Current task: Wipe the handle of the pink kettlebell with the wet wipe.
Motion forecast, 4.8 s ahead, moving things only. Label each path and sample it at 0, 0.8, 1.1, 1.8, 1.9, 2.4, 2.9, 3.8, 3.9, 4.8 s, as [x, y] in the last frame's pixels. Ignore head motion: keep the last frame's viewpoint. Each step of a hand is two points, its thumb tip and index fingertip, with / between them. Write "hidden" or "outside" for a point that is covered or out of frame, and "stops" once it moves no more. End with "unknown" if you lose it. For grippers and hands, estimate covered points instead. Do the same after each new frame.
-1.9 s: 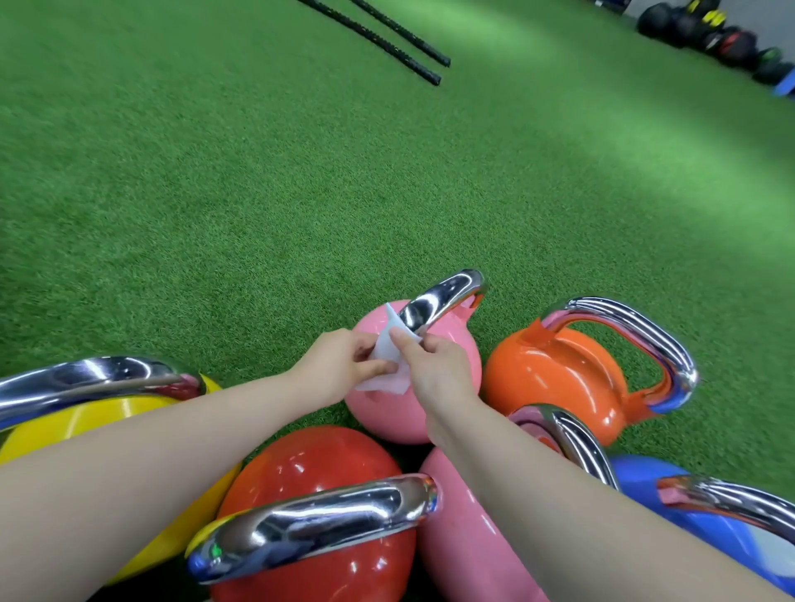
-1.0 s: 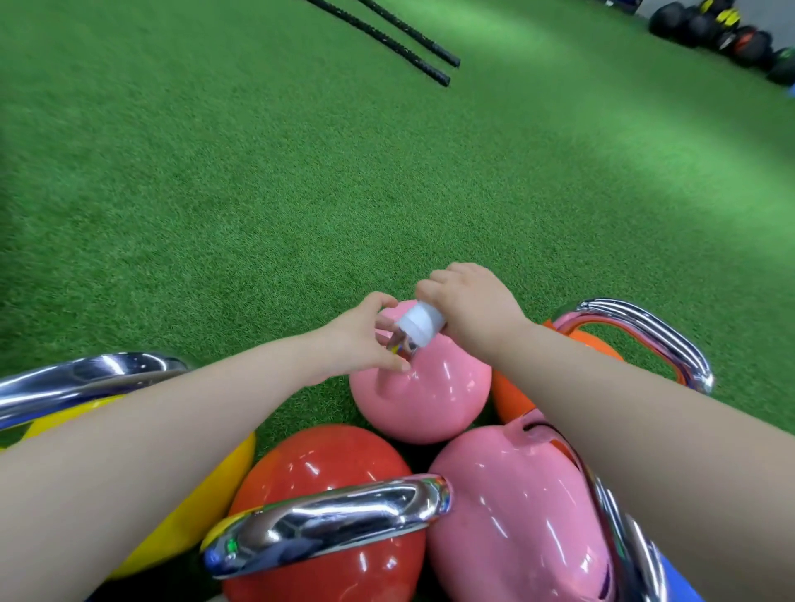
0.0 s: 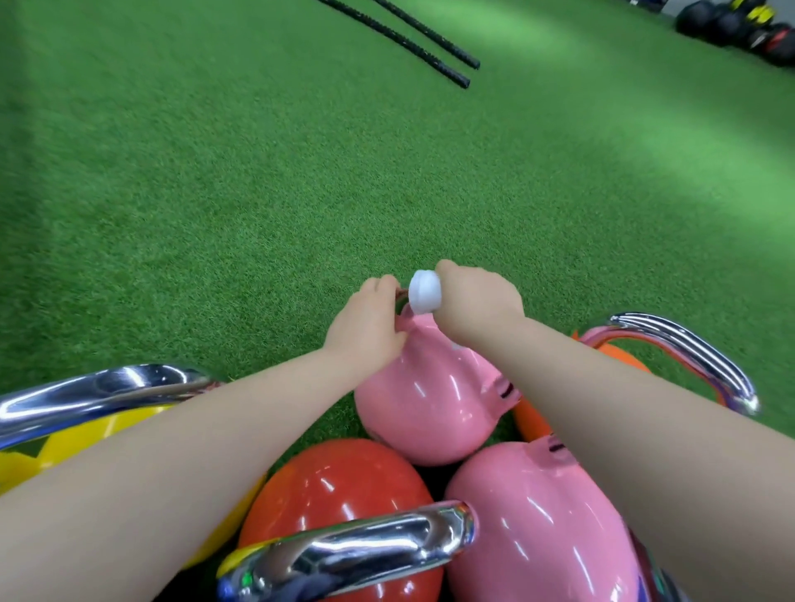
white wet wipe: [425, 292] [459, 304] [406, 286] [423, 337] [436, 313] [433, 261] [407, 364] [414, 332] [411, 349] [382, 409]
small pink kettlebell: [430, 382] [412, 370] [395, 364] stops
left hand: [411, 319]/[398, 290] [411, 316]/[429, 301] [386, 278]/[404, 264] [400, 279]/[413, 264] [421, 293]/[429, 281] [434, 279]/[429, 286] [412, 376]/[416, 360] [407, 333]/[412, 338] [413, 361]/[417, 347] [372, 398]/[365, 367]
right hand: [450, 299]/[443, 284] [445, 316]/[458, 318] [387, 278]/[390, 291] [392, 308]/[389, 317] [435, 304]/[421, 304] [436, 265]/[419, 275] [416, 365]/[396, 355] [440, 319]/[441, 320] [435, 342]/[430, 337] [377, 418]/[408, 377]

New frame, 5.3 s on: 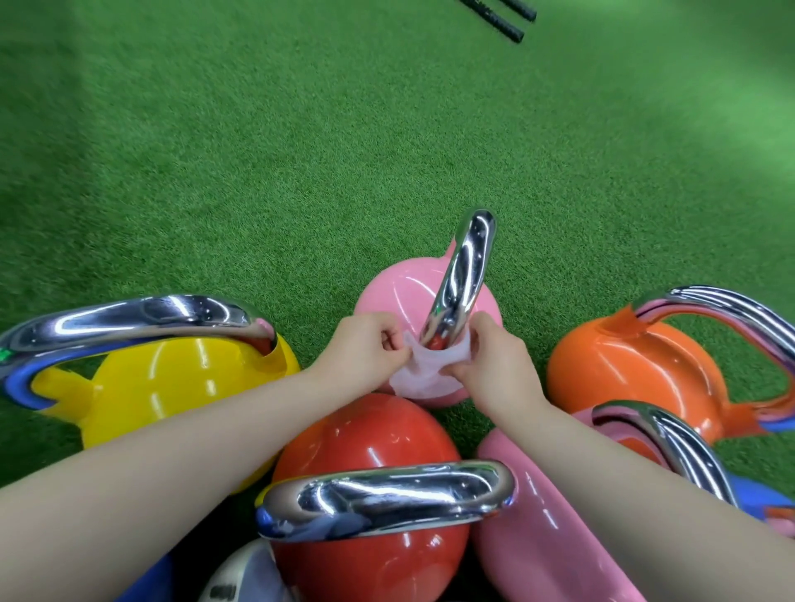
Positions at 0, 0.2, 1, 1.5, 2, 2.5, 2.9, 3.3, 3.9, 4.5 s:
white wet wipe: [429, 369] [432, 369] [430, 363] [433, 354] [433, 366] [437, 364] [419, 373] [412, 377] [426, 380] [430, 371]
left hand: [402, 347]/[401, 355] [407, 368]/[425, 352] [434, 371]/[420, 298] [425, 369]/[438, 278] [424, 369]/[426, 348] [445, 378]/[427, 316] [433, 374]/[450, 313] [418, 384]/[408, 319] [409, 364]/[403, 359] [400, 353]/[428, 329]
right hand: [445, 362]/[460, 342] [453, 359]/[453, 354] [424, 370]/[431, 325] [422, 370]/[432, 317] [433, 353]/[438, 318] [436, 362]/[449, 340] [418, 375]/[460, 345] [435, 366]/[466, 332] [452, 358]/[443, 354] [456, 355]/[448, 351]

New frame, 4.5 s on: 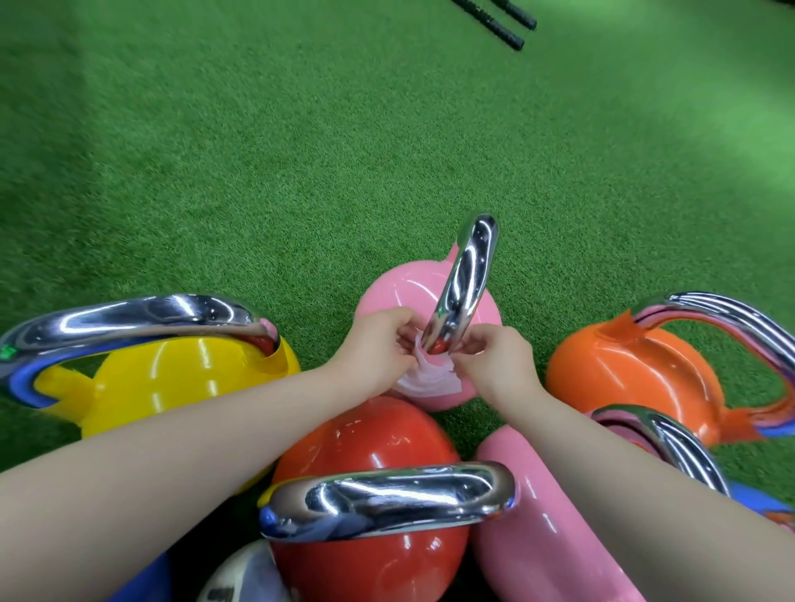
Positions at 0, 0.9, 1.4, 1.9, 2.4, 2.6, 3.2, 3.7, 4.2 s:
white wet wipe: [431, 374] [446, 358] [463, 297] [446, 332] [452, 282] [413, 247] [479, 279] [479, 272] [462, 306]
small pink kettlebell: [431, 324] [431, 324] [431, 324] [431, 324] [429, 319] [408, 313] [411, 318] [434, 322] [429, 326]
left hand: [401, 355]/[429, 331] [455, 363]/[454, 331] [489, 284]/[471, 288] [461, 355]/[453, 314] [470, 283]/[460, 280] [418, 256]/[413, 240] [481, 262]/[505, 260] [507, 321]/[491, 336] [486, 356]/[490, 359]
right hand: [457, 358]/[449, 354] [450, 351]/[478, 347] [483, 288]/[478, 282] [461, 340]/[465, 325] [510, 254]/[478, 198] [508, 253]/[474, 209] [516, 286]/[502, 263] [536, 284]/[526, 273] [529, 333]/[524, 325]

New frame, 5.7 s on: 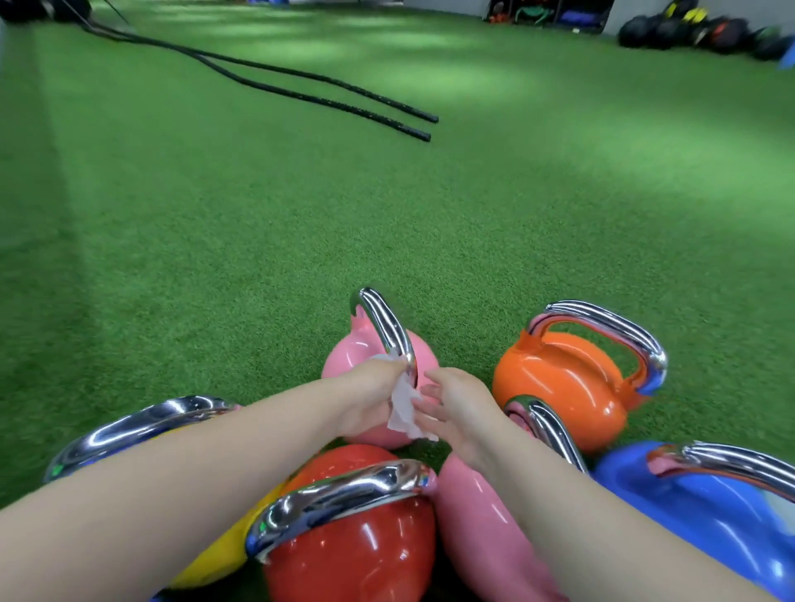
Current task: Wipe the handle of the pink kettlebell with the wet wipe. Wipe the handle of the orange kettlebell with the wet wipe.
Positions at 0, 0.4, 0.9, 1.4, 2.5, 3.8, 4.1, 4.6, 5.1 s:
white wet wipe: [405, 400] [563, 326] [638, 304] [617, 334] [616, 336] [589, 327] [573, 333] [551, 350] [529, 365]
left hand: [406, 359]/[422, 373] [583, 296]/[596, 304] [652, 274]/[659, 284] [602, 287]/[599, 257] [579, 348]/[596, 327] [580, 336]/[583, 329] [581, 351]/[575, 338] [583, 362]/[571, 350] [565, 384]/[538, 374]
right hand: [424, 379]/[415, 378] [602, 297]/[608, 300] [665, 286]/[656, 284] [643, 321]/[646, 305] [625, 334]/[613, 313] [607, 338]/[595, 338] [585, 349]/[586, 343] [568, 365]/[552, 347] [539, 395]/[540, 382]

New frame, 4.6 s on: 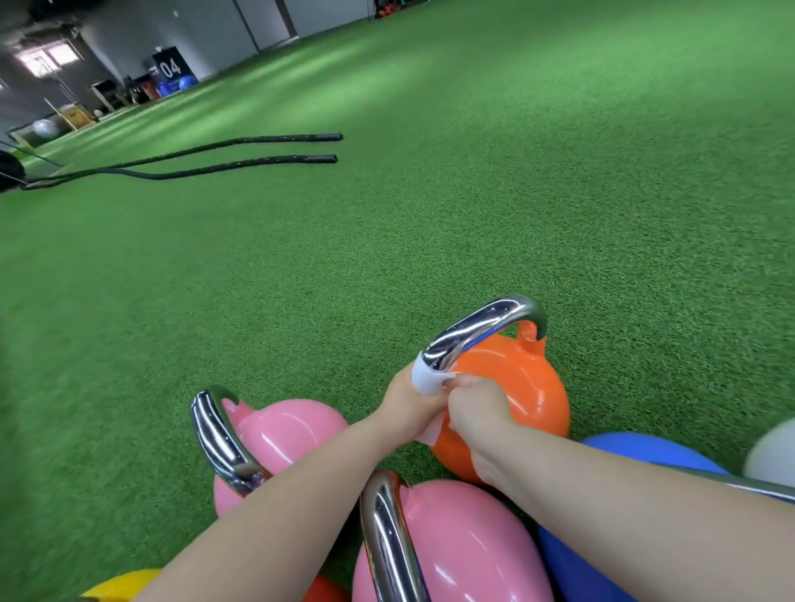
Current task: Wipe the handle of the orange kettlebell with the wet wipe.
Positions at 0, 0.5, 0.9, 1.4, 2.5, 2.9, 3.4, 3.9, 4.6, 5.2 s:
white wet wipe: [430, 380] [426, 399] [417, 382] [436, 402] [438, 418] [438, 417] [437, 406] [431, 417] [433, 366] [433, 388]
left hand: [464, 385]/[459, 367] [467, 409]/[445, 402] [436, 421]/[401, 369] [441, 408]/[432, 409] [419, 424]/[418, 413] [419, 387]/[431, 395] [424, 353]/[429, 377] [417, 394]/[433, 398] [443, 356]/[436, 370] [460, 405]/[437, 366]
right hand: [450, 394]/[426, 379] [435, 439]/[425, 428] [423, 418]/[432, 406] [450, 449]/[417, 409] [466, 451]/[448, 385] [452, 458]/[447, 410] [442, 456]/[424, 428] [421, 429]/[418, 399] [473, 395]/[429, 359] [457, 391]/[429, 368]

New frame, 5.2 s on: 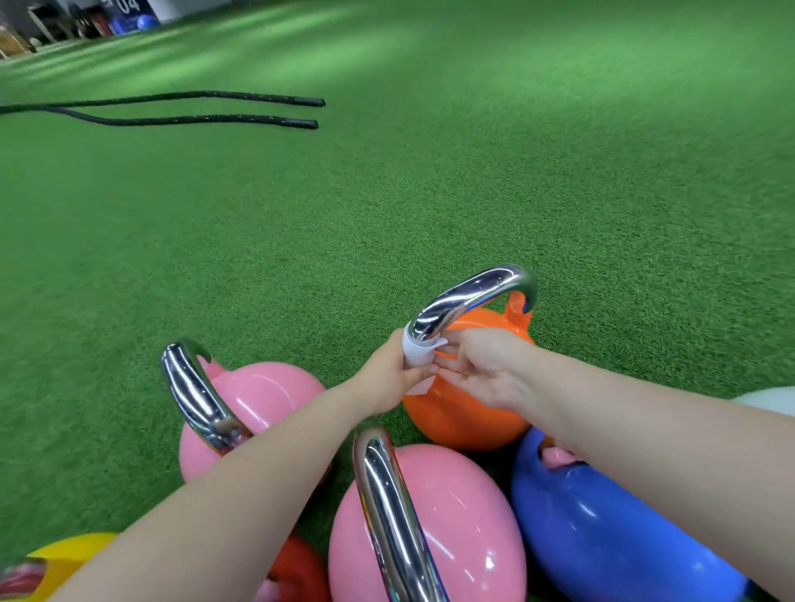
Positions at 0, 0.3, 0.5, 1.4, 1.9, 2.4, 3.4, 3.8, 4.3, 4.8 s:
white wet wipe: [420, 354] [465, 298] [486, 288] [505, 285] [515, 284] [532, 323] [523, 296] [520, 312] [519, 309] [494, 279]
orange kettlebell: [473, 366] [479, 368] [481, 369] [488, 372] [491, 369] [491, 374] [478, 365] stops
left hand: [447, 371]/[424, 334] [455, 307]/[443, 292] [459, 293]/[459, 268] [450, 330]/[442, 293] [505, 280]/[499, 258] [523, 286]/[519, 280] [445, 327]/[458, 294] [443, 331]/[453, 301] [435, 348]/[452, 308] [430, 350]/[446, 313]
right hand: [447, 356]/[418, 334] [514, 314]/[497, 305] [520, 280]/[490, 252] [457, 299]/[439, 293] [510, 291]/[508, 268] [543, 296]/[538, 290] [504, 302]/[512, 303] [487, 321]/[507, 318] [480, 309]/[494, 320] [480, 284]/[485, 283]

